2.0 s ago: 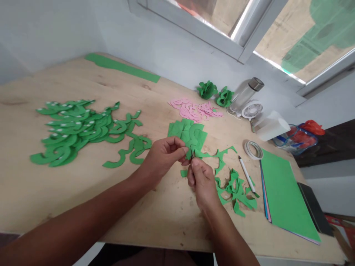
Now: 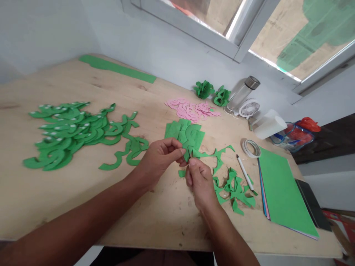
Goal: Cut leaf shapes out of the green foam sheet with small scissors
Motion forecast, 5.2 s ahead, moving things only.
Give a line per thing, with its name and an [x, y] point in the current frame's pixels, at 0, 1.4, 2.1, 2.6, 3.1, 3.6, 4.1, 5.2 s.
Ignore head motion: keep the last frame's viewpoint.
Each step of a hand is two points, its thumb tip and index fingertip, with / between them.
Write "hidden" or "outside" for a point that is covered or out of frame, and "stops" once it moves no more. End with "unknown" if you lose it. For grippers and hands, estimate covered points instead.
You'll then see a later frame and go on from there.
small scissors: [190, 157] [191, 157] [192, 157] [192, 157] [192, 157] [192, 157] [191, 157] [205, 161]
curved green foam piece: [190, 141] [192, 142] [192, 141] [192, 140] [192, 140] [192, 140] [193, 141] [194, 147]
left hand: [190, 151]/[182, 153] [188, 151]/[183, 152] [192, 151]/[185, 152] [193, 151]/[185, 153] [193, 152]/[185, 152] [194, 152]/[185, 153] [191, 150]/[183, 154] [195, 157]/[188, 157]
right hand: [190, 156]/[181, 170] [190, 158]/[182, 173] [192, 157]/[183, 173] [193, 157]/[183, 173] [192, 158]/[181, 171] [191, 159]/[183, 172] [191, 159]/[181, 173] [192, 159]/[194, 163]

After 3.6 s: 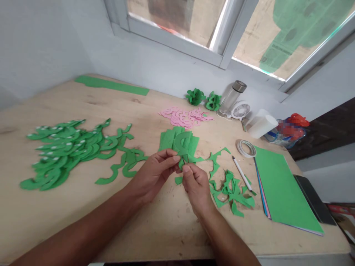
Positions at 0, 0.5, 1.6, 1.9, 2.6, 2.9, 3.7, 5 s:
small scissors: [185, 163] [185, 163] [199, 165] [200, 165] [206, 168] [207, 166] [205, 163] [205, 161]
curved green foam piece: hidden hidden [190, 157] hidden hidden [201, 168] hidden [140, 178]
left hand: [185, 158]/[177, 159] [182, 156]/[175, 160] [186, 162]/[181, 163] [183, 156]/[176, 159] [179, 159]/[184, 165] [180, 161]/[186, 168] [184, 156]/[181, 161] [137, 151]/[131, 154]
right hand: [184, 165]/[177, 178] [183, 165]/[176, 179] [185, 164]/[189, 168] [185, 165]/[189, 170] [209, 158]/[198, 171] [197, 160]/[202, 174] [192, 160]/[200, 171] [194, 158]/[195, 162]

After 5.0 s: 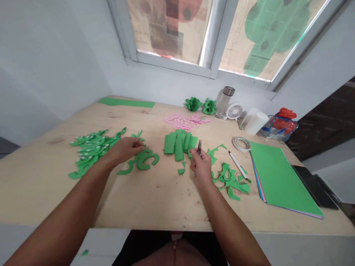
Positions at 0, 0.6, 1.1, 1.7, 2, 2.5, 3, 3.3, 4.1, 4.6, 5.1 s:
small scissors: [199, 151] [220, 147] [257, 172] [248, 178] [232, 172] [231, 175] [228, 173] [223, 172] [213, 177] [212, 176] [204, 170]
curved green foam piece: [148, 157] [145, 174] [145, 174] [145, 174] [139, 176] hidden hidden hidden hidden hidden hidden
rectangular green foam strip: hidden hidden hidden hidden hidden hidden hidden [170, 140] [172, 137] [165, 133] [170, 148]
small green foam scrap: [181, 171] [201, 172] hidden hidden hidden hidden hidden hidden hidden hidden hidden
left hand: [146, 149]/[141, 150] [196, 185]/[198, 168] [215, 180]/[219, 165] [207, 173]/[214, 163] [169, 166]/[177, 169] [144, 157]/[152, 156] [168, 153]/[172, 152] [165, 151]/[168, 154] [171, 143]/[167, 138] [164, 137]/[159, 134] [170, 152]/[167, 159]
right hand: [189, 148]/[192, 153] [214, 141]/[212, 144] [250, 164]/[243, 164] [241, 172]/[236, 173] [226, 168]/[223, 169] [224, 171]/[221, 173] [220, 169]/[219, 172] [215, 170]/[215, 171] [207, 173]/[206, 175] [205, 174]/[204, 176] [195, 168]/[195, 168]

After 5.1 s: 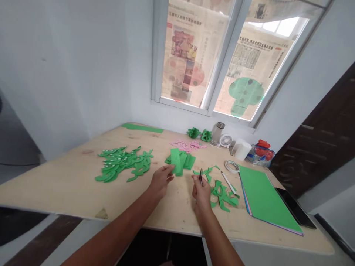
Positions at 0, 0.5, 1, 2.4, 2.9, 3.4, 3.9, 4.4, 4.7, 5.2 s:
small scissors: [200, 178] [197, 163] [195, 170] [187, 173] stops
rectangular green foam strip: [176, 161] [183, 156] [180, 151] [180, 157] stops
left hand: [176, 164]/[172, 170] [187, 163]/[181, 167] [188, 156]/[182, 160] [189, 160]/[186, 162] stops
right hand: [194, 175]/[193, 179] [189, 161]/[193, 167] [198, 160]/[190, 166] [190, 163]/[186, 178] stops

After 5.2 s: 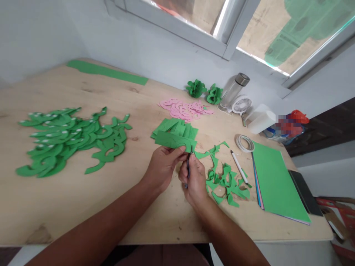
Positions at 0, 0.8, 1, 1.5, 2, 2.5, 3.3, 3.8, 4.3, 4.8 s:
right hand: [193, 153]/[186, 169] [191, 153]/[184, 168] [190, 153]/[182, 164] stops

